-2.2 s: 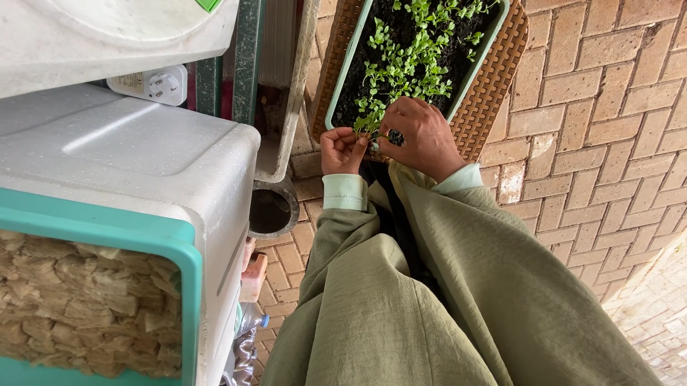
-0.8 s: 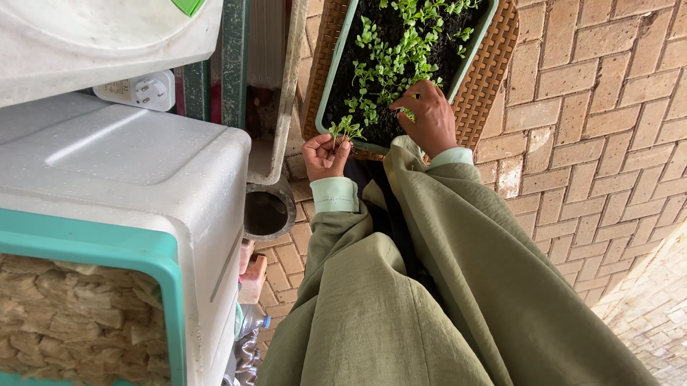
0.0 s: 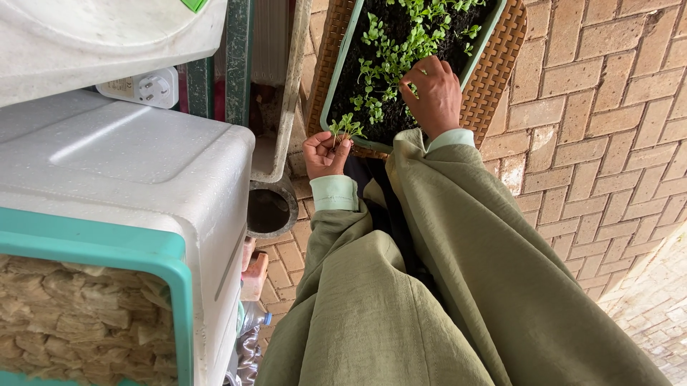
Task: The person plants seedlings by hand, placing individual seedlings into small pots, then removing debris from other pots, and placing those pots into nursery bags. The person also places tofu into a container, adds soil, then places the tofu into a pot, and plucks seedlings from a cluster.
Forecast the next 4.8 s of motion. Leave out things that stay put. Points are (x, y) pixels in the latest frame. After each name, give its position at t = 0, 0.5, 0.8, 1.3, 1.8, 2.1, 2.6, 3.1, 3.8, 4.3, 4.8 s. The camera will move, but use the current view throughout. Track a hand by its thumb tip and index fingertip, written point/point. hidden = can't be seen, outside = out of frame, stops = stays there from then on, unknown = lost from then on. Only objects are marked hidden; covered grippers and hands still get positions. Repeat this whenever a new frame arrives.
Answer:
bunch of small green seedlings: (345, 128) (349, 123) (361, 123) (359, 128) (344, 132) (344, 133) (343, 133) (344, 131) (356, 131) stops
left hand: (346, 142)/(328, 135) (349, 136)/(332, 130) (356, 137)/(344, 128) (359, 142)/(347, 134) (345, 144)/(331, 138) (345, 145)/(332, 139) (343, 147)/(330, 140) (344, 144)/(331, 137) (358, 145)/(348, 137) stops
right hand: (402, 85)/(405, 84) (417, 105)/(418, 109) (377, 136)/(382, 135) (368, 136)/(374, 130) (392, 126)/(389, 117) (385, 137)/(382, 126) (378, 125)/(386, 120) (389, 124)/(394, 125) (365, 142)/(373, 138) (426, 102)/(428, 93) (425, 114)/(419, 92)

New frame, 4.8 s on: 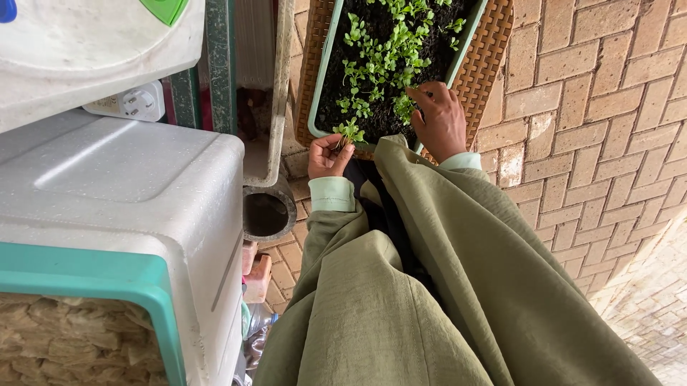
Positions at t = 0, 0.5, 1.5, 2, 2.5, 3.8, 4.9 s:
right hand: (416, 111)/(409, 89) (430, 83)/(427, 85) (412, 90)/(419, 79) (415, 82)/(422, 80) (435, 84)/(440, 87) (362, 133)/(367, 134) (423, 112)/(418, 112)

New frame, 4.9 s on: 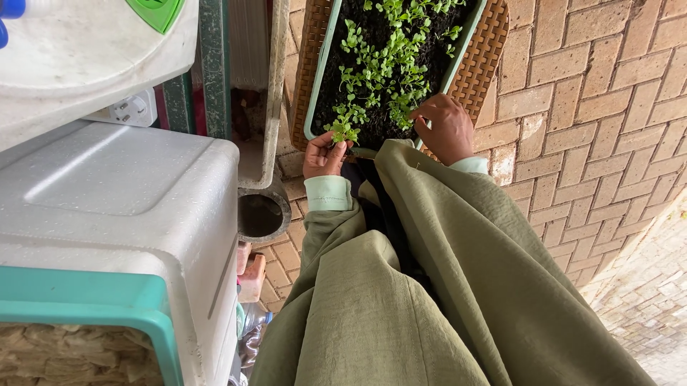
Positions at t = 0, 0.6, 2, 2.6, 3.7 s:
bunch of small green seedlings: (342, 131) (342, 132) (340, 135) (339, 135) (356, 198)
left hand: (341, 143)/(333, 133) (341, 144)/(332, 134) (337, 148)/(329, 137) (337, 147)/(329, 136) (364, 225)/(348, 206)
right hand: (419, 116)/(414, 116) (433, 104)/(428, 103) (428, 95)/(430, 91) (427, 97)/(432, 97) (386, 267)/(397, 254)

